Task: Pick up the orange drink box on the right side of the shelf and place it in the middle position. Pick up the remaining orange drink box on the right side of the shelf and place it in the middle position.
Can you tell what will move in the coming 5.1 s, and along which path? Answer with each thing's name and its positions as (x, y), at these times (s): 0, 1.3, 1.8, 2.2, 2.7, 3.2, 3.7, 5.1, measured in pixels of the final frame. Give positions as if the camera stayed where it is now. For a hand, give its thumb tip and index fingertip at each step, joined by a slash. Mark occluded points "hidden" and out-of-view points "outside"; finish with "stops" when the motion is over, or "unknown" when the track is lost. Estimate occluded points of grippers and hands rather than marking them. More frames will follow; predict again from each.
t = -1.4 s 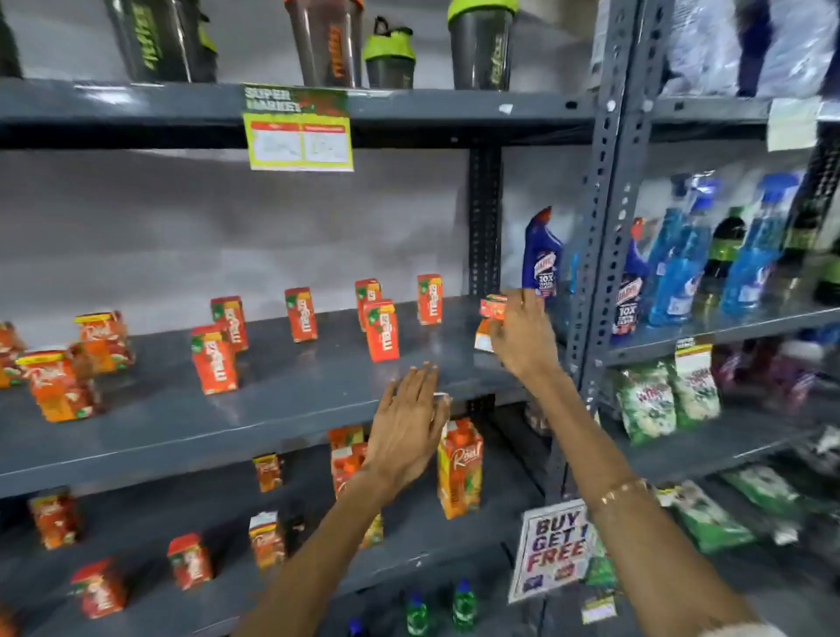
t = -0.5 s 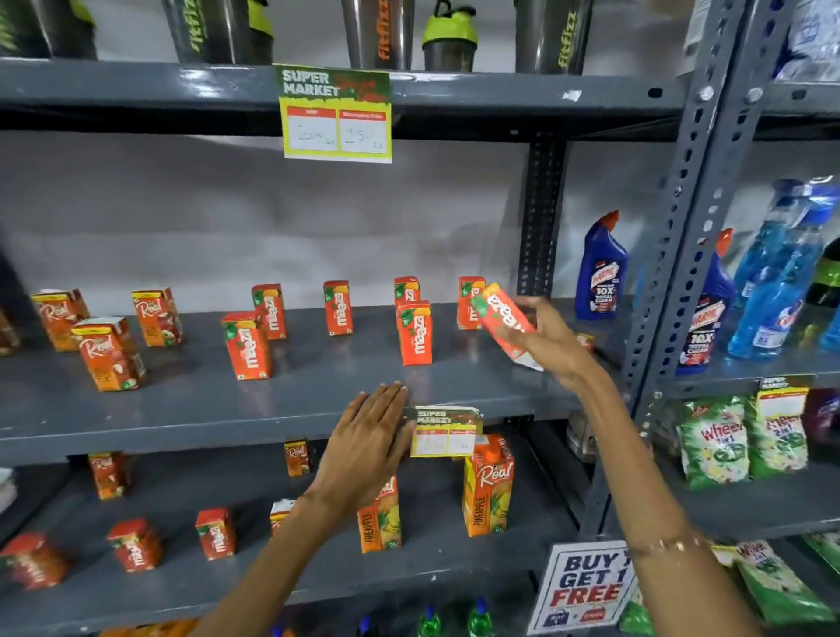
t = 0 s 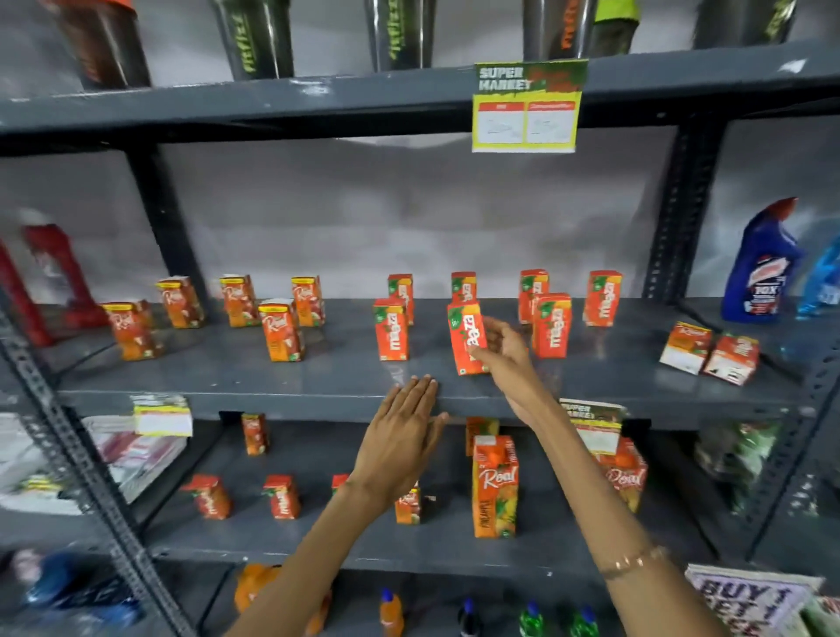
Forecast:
orange Real juice box: (686, 347) (686, 347) (661, 340) (646, 334) (628, 326) (448, 346) (213, 339) (196, 328)
left hand: (442, 414)/(433, 380) (551, 406)/(538, 377) (548, 402)/(536, 370) (551, 405)/(536, 371) (545, 405)/(535, 371) (385, 413)/(381, 381) (174, 403)/(181, 377) (335, 404)/(336, 380)
right hand: (468, 347)/(477, 323) (686, 341)/(722, 352) (659, 333)/(665, 325) unknown

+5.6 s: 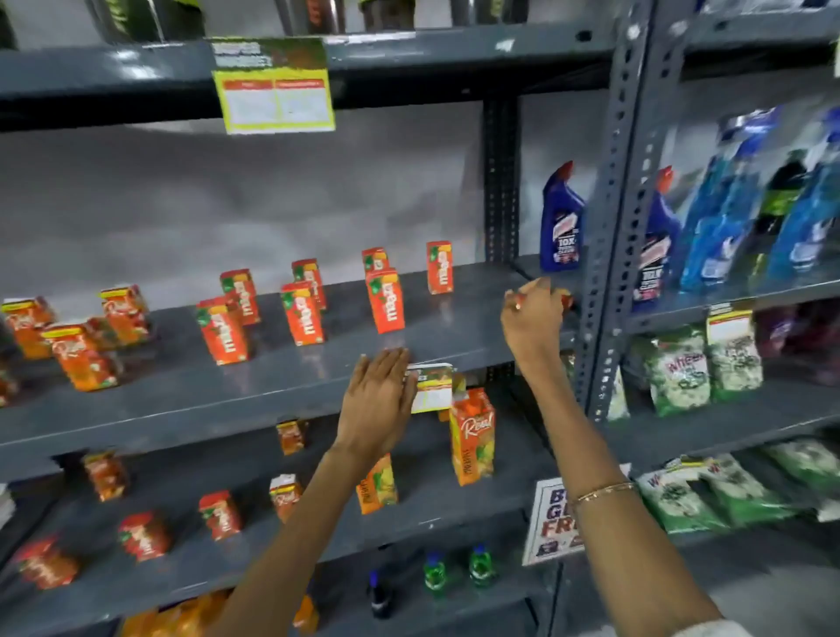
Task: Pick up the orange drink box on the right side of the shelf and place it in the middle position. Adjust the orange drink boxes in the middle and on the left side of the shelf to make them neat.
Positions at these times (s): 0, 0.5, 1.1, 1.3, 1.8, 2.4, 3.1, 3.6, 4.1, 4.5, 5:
orange Maaza drink box: (303, 313) (303, 313) (303, 313) (303, 313) (303, 313) (303, 313) (303, 313) (303, 313) (303, 313) (303, 313) (321, 314)
orange Maaza drink box: (562, 299) (531, 294) (492, 287) (474, 280) (450, 286) (452, 285) (452, 287) (450, 287) (460, 287) stops
left hand: (410, 376)/(404, 352) (420, 365)/(418, 348) (419, 364)/(417, 339) (419, 362)/(418, 338) (421, 366)/(418, 339) (451, 278)/(429, 271) (443, 279)/(465, 284) (444, 281)/(467, 284) (437, 284)/(448, 292) (339, 324)/(341, 304) (300, 327)/(319, 334)
right hand: (513, 293)/(525, 294) (518, 287)/(569, 287) (490, 304)/(495, 290) (468, 299)/(473, 282) (447, 304)/(454, 280) (473, 271)/(454, 285) (468, 287)/(453, 286) (468, 288)/(459, 282) (476, 289)/(471, 277) (416, 312)/(401, 292) (327, 328)/(321, 324)

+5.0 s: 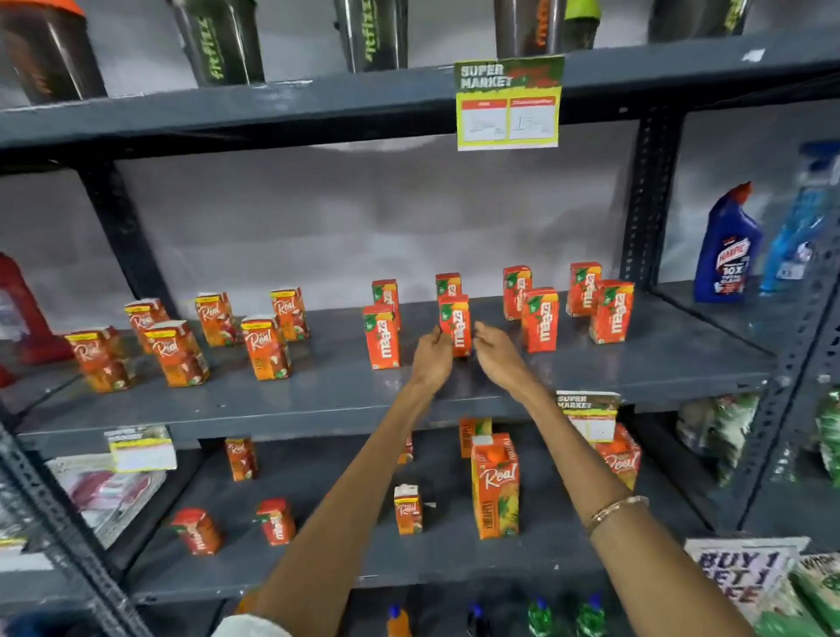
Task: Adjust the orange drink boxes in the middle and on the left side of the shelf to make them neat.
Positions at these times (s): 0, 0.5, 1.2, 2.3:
orange Maaza drink box: (454, 326) (455, 323) (473, 321) (473, 321)
left hand: (447, 338)/(464, 346) (437, 333)/(455, 336) (326, 373)/(336, 349) (156, 356)/(174, 369)
right hand: (470, 341)/(461, 336) (454, 339)/(447, 334) (381, 367)/(372, 340) (172, 359)/(178, 349)

